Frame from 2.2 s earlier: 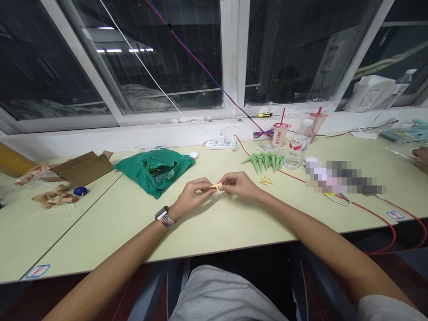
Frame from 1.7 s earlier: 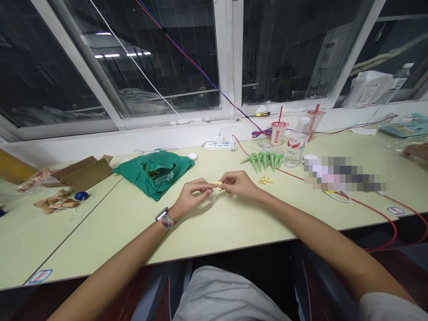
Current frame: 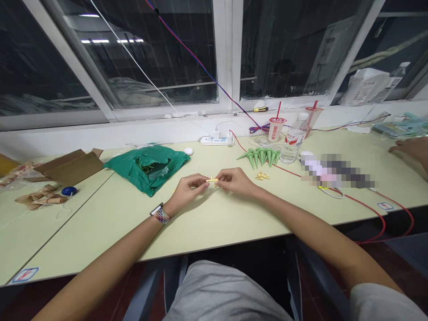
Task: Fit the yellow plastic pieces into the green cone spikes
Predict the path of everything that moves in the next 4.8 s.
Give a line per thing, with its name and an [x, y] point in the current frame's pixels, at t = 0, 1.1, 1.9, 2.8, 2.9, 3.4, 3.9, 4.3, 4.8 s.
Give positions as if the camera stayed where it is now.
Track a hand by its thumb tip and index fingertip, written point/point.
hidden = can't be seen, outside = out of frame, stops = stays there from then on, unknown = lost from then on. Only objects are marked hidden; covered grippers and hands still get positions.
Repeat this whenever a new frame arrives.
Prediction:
small yellow plastic piece: hidden [227, 189] [227, 189] [227, 189] [227, 189] [227, 189] [224, 184] [217, 189] [217, 189]
left hand: [210, 184]/[211, 184] [185, 176]/[177, 184] [187, 178]/[182, 185] [194, 177]/[194, 184] [194, 178]/[194, 184] [195, 178]/[197, 181] [196, 176]/[198, 177] [217, 195]/[217, 188] [217, 193]/[217, 192]
right hand: [216, 184]/[216, 185] [253, 166]/[254, 168] [261, 173]/[257, 173] [260, 176]/[258, 178] [260, 176]/[258, 177] [228, 191]/[227, 189] [224, 185]/[225, 185] [217, 187]/[219, 188] [217, 191]/[221, 191]

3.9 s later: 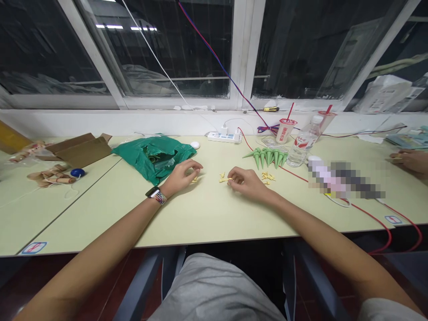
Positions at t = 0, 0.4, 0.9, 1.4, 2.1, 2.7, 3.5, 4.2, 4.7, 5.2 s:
small yellow plastic piece: [229, 180] [222, 184] [222, 185] [218, 186] [222, 178] [222, 180] [221, 179] hidden hidden hidden
left hand: [201, 170]/[203, 171] [221, 190]/[221, 184] [221, 189]/[221, 188] [218, 182]/[218, 185] [219, 185]/[225, 179] [217, 183]/[224, 178] [219, 183]/[222, 180] [191, 169]/[190, 175] [193, 173]/[189, 180] [193, 174]/[191, 175]
right hand: [229, 182]/[230, 181] [223, 183]/[224, 184] [222, 186]/[225, 187] [222, 189]/[222, 187] [224, 181]/[225, 181] [224, 181]/[226, 180] [223, 182]/[225, 181] [264, 172]/[265, 174] [271, 179]/[270, 180] [258, 181]/[254, 174]

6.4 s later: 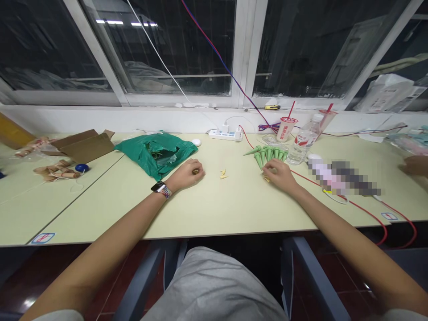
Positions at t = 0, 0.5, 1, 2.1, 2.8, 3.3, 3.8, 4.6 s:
left hand: [204, 172]/[201, 175] [204, 172]/[199, 176] [203, 172]/[199, 176] [203, 172]/[204, 173] [218, 181]/[220, 174] [218, 182]/[223, 177] [219, 183]/[220, 184] [219, 178]/[217, 180]
right hand: [264, 168]/[266, 172] [262, 173]/[264, 174] [262, 176]/[266, 179] [223, 181]/[223, 182] [221, 177]/[223, 177] [219, 183]/[223, 181] [221, 183]/[221, 183] [225, 178]/[222, 180]

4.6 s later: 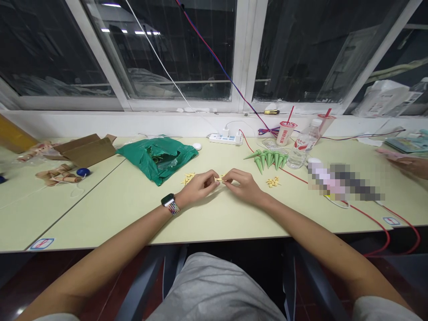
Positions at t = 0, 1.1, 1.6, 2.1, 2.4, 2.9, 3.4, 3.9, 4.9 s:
left hand: [220, 182]/[218, 184] [215, 176]/[213, 182] [197, 172]/[198, 173] [197, 174]/[197, 177] [197, 176]/[201, 175] [202, 177]/[203, 179] stops
right hand: [226, 182]/[223, 184] [226, 182]/[224, 182] [262, 172]/[262, 173] [275, 177]/[272, 177] [273, 171]/[272, 173] [273, 180]/[272, 181] [271, 177]/[272, 179] [254, 170]/[253, 173] [226, 178]/[221, 179]

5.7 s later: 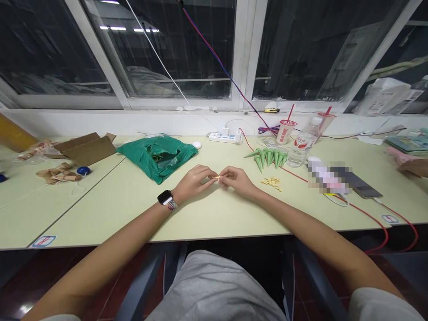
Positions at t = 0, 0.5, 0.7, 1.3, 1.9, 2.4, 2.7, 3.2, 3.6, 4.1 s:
small yellow plastic piece: [217, 178] [219, 180] [219, 180] [220, 180] [221, 179] [221, 179] [220, 179] [233, 172] [280, 183] hidden
left hand: [217, 180]/[217, 179] [218, 180]/[220, 180] [218, 180]/[219, 181] [220, 178]/[218, 184] [219, 180]/[216, 183] [216, 178]/[212, 185] [217, 180]/[215, 181] [204, 167]/[203, 170] [197, 170]/[198, 172] [199, 173]/[200, 173]
right hand: [218, 179]/[220, 179] [220, 182]/[220, 184] [221, 182]/[221, 185] [224, 178]/[226, 183] [224, 180]/[226, 183] [225, 180]/[225, 183] [225, 180]/[225, 182] [235, 174]/[234, 175] [280, 184]/[285, 188] [283, 186]/[283, 189]

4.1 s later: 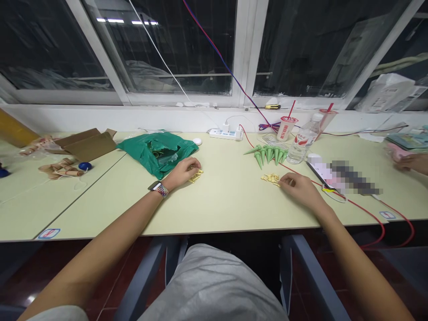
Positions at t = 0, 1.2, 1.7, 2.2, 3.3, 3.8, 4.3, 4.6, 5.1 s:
pile of yellow plastic pieces: [271, 179] hidden hidden hidden [286, 183] hidden hidden hidden [289, 185]
pile of pale yellow plastic sticks: [197, 175] [197, 171] [197, 172] [187, 175] [186, 179] [179, 180] [179, 180] [179, 180] hidden
green cone spike: [251, 152] [251, 152] [251, 152] [251, 152] [251, 152] [251, 152] [249, 153] [238, 151] [216, 153]
left hand: [199, 169]/[200, 169] [205, 173]/[204, 175] [203, 173]/[204, 174] [198, 176]/[199, 174] [189, 176]/[195, 170] [219, 193]/[225, 193] [243, 213]/[247, 216] [239, 183]/[245, 183] [218, 157]/[220, 148]
right hand: [282, 183]/[282, 185] [262, 184]/[256, 175] [277, 186]/[265, 180] [276, 184]/[269, 178] [288, 175]/[282, 171] [257, 164]/[255, 164] [245, 147]/[252, 145] [245, 142]/[244, 140] [217, 148]/[220, 144]

